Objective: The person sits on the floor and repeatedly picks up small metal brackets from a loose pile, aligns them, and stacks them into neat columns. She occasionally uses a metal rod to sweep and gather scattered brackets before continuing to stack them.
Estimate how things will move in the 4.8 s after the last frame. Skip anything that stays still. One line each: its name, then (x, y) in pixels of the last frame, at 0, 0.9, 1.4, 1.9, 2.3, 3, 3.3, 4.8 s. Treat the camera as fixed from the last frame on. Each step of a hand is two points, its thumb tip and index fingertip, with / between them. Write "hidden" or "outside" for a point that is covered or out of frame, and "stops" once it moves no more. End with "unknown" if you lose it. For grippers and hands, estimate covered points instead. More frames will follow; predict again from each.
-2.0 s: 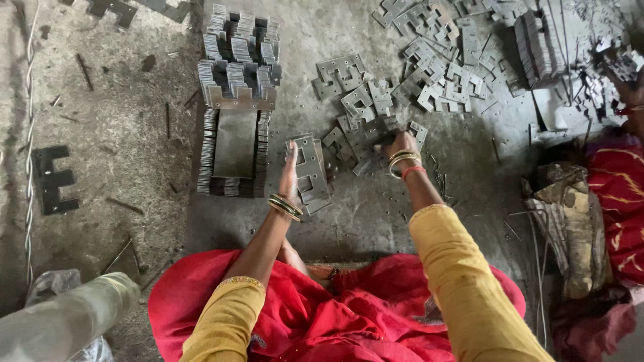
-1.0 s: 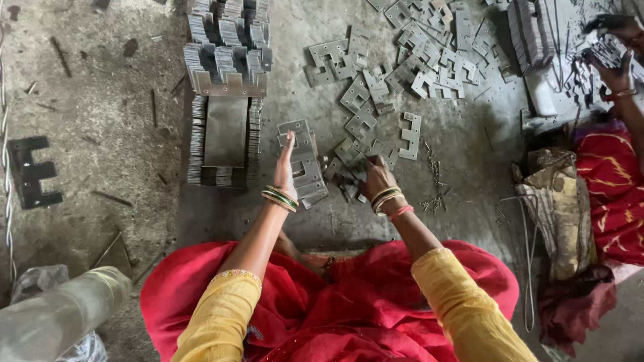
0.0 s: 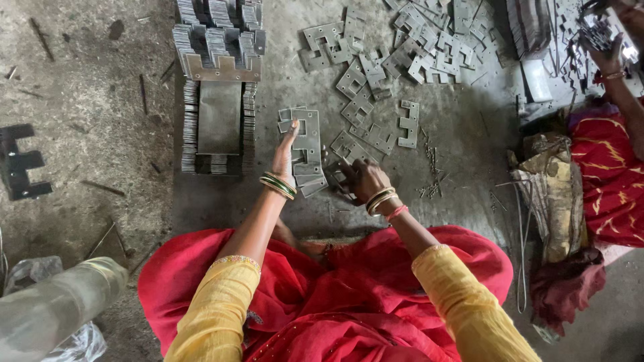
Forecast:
stack of E-shaped metal plates: (306, 149) (310, 150) (306, 151) (302, 152) (301, 147) (318, 155) (311, 156) (306, 150)
E-shaped metal plate: (374, 136) (374, 136) (374, 136) (374, 136) (374, 136) (379, 151) hidden hidden
E-shaped metal plate: hidden (386, 213) (395, 204) (388, 191) (307, 193) hidden hidden hidden
left hand: (294, 131)/(295, 125) (302, 133)/(308, 130) (299, 133)/(303, 128) (294, 131)/(295, 125) (292, 122)/(304, 127) (310, 133)/(323, 138) (297, 135)/(299, 132) (293, 132)/(297, 128)
right hand: (346, 178)/(356, 169) (355, 160)/(367, 150) (413, 197)/(395, 188) (398, 191)/(395, 181) (309, 191)/(312, 181) (384, 155)/(389, 151) (369, 109)/(378, 102) (342, 122)/(341, 110)

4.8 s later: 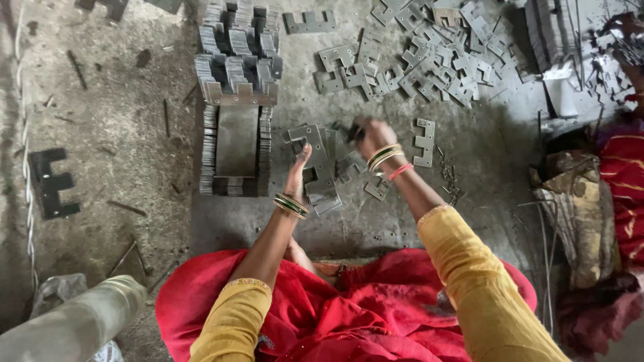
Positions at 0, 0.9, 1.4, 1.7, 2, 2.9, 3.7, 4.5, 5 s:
stack of E-shaped metal plates: (318, 168) (321, 166) (318, 165) (319, 164) (323, 165) (309, 148) (253, 94) (238, 78) (236, 78)
E-shaped metal plate: (425, 143) (425, 143) (425, 143) (425, 143) (413, 125) (342, 125) hidden hidden hidden
left hand: (306, 151)/(309, 146) (308, 148)/(312, 146) (301, 151)/(303, 145) (304, 148)/(308, 147) (307, 147)/(322, 151) (308, 142)/(312, 132) (235, 118)/(197, 54) outside outside
right hand: (353, 140)/(353, 128) (387, 155)/(394, 147) (367, 171)/(355, 148) (379, 156)/(386, 141) (396, 133)/(408, 123) (333, 143)/(332, 112) (269, 107)/(301, 79) (277, 41)/(300, 18) (255, 32)/(276, 1)

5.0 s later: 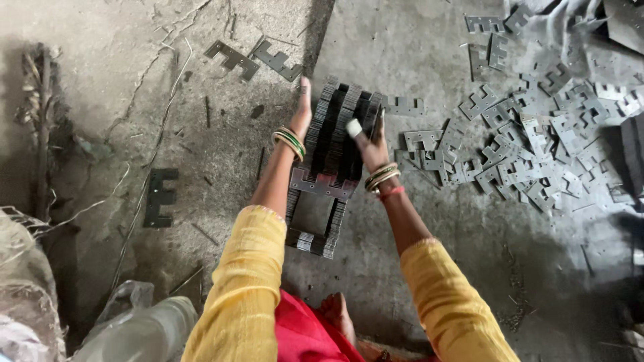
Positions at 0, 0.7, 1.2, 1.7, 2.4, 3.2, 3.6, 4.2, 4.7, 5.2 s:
stack of E-shaped metal plates: (329, 161) (344, 160) (352, 154) (360, 173) stops
bent metal rod: outside outside outside outside outside (640, 292) (624, 218) outside (624, 149) (594, 244)
pile of loose E-shaped metal plates: (523, 139) (523, 139) (523, 139) (523, 139) (523, 139) (523, 139) (523, 139) (523, 139) (515, 157) (514, 183)
left hand: (304, 80)/(308, 79) (324, 256)/(326, 228) (312, 167)/(299, 152) (335, 164)/(326, 156) (367, 223)/(340, 174) (366, 213)/(345, 165) (368, 213)/(348, 167) (362, 213)/(347, 169) (359, 217)/(343, 172) (373, 216)/(354, 174)
right hand: (356, 130)/(378, 109) (336, 186)/(333, 155) (342, 173)/(399, 139) (358, 187)/(400, 162) outside (601, 317)/(609, 316) (555, 255)/(562, 264) (584, 192)/(591, 204) (560, 180)/(555, 187) (517, 264)/(510, 266)

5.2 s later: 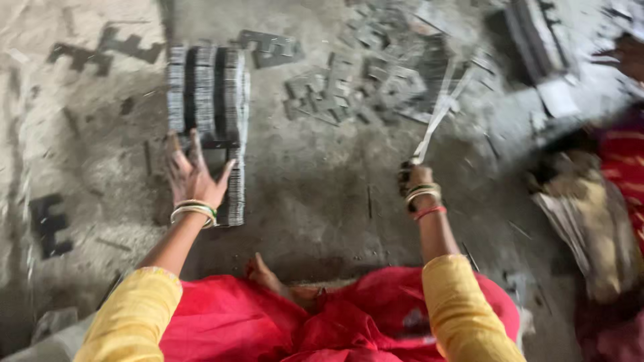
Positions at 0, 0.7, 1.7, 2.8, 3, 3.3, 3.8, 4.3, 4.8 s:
bent metal rod: (439, 113) (517, 127) (490, 79) (440, 58) (422, 12) (395, 14) (384, 130) (272, 62) (359, 172)
pile of loose E-shaped metal plates: (377, 85) (352, 94) (352, 94) (352, 94) (352, 94) (349, 85) (336, 113) (352, 120) (354, 132)
left hand: (235, 162)/(190, 127) (232, 160)/(189, 124) (234, 163)/(191, 125) (235, 164)/(193, 128) (238, 168)/(196, 131) (237, 168)/(195, 133) (227, 160)/(184, 126) (229, 161)/(188, 126) (221, 159)/(172, 136)
right hand: (416, 161)/(408, 165) (476, 163)/(485, 154) (457, 123)/(452, 122) (435, 121)/(428, 130) (413, 66)/(414, 68) (400, 67)/(401, 81) (414, 169)/(415, 186) (334, 104)/(337, 110) (430, 200)/(438, 205)

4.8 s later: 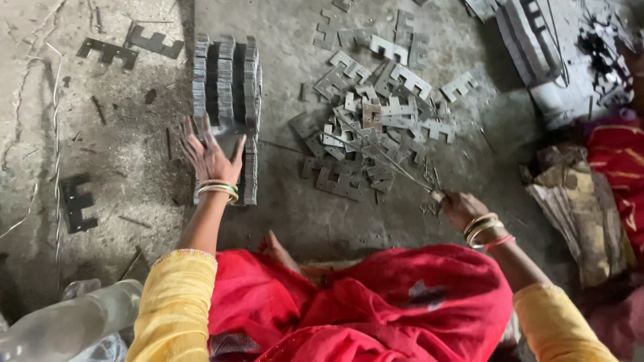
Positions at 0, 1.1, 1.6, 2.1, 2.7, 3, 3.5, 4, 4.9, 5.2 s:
bent metal rod: (382, 156) (429, 148) (516, 120) (481, 90) (447, 48) (413, 30) (401, 132) (491, 154) (506, 182) (506, 182)
pile of loose E-shaped metal plates: (367, 126) (366, 141) (374, 142) (374, 142) (374, 142) (374, 142) (378, 129) (382, 149) stops
left hand: (245, 136)/(201, 108) (343, 196)/(328, 164) (341, 198)/(327, 167) (340, 201)/(329, 167) (343, 202)/(330, 170) (342, 201)/(330, 168) (341, 192)/(329, 161) (341, 196)/(329, 169) (336, 177)/(332, 176) (333, 177)/(325, 178)
right hand: (434, 194)/(441, 200) (438, 196)/(438, 188) (504, 150)/(501, 150) (481, 136)/(483, 125) (442, 85)/(437, 87) (414, 71)/(410, 71) (422, 181)/(418, 170) (486, 180)/(488, 167) (380, 199)/(388, 186) (378, 171)/(392, 164)

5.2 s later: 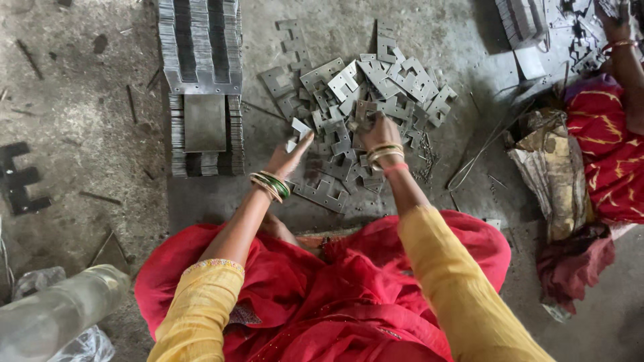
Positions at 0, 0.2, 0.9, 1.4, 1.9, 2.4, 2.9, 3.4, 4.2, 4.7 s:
small bunch of E-shaped metal plates: (299, 134) (303, 145) (301, 143) (300, 142) (301, 146) (308, 144) (301, 137) (302, 142) (298, 137) (297, 135)
left hand: (310, 138)/(299, 139) (305, 141)/(306, 136) (306, 135)/(292, 119) (307, 132)/(291, 117) (312, 142)/(292, 124) (318, 141)/(297, 123) (305, 128)/(300, 120) (291, 117)/(297, 111) (288, 115)/(293, 105) (277, 106)/(291, 103)
right hand: (356, 131)/(371, 123) (361, 136)/(373, 125) (366, 145)/(372, 119) (351, 138)/(355, 124) (370, 157)/(384, 145) (376, 131)/(381, 121) (378, 110)/(383, 101) (374, 173)/(355, 161) (348, 132)/(356, 115) (345, 139)/(351, 123)

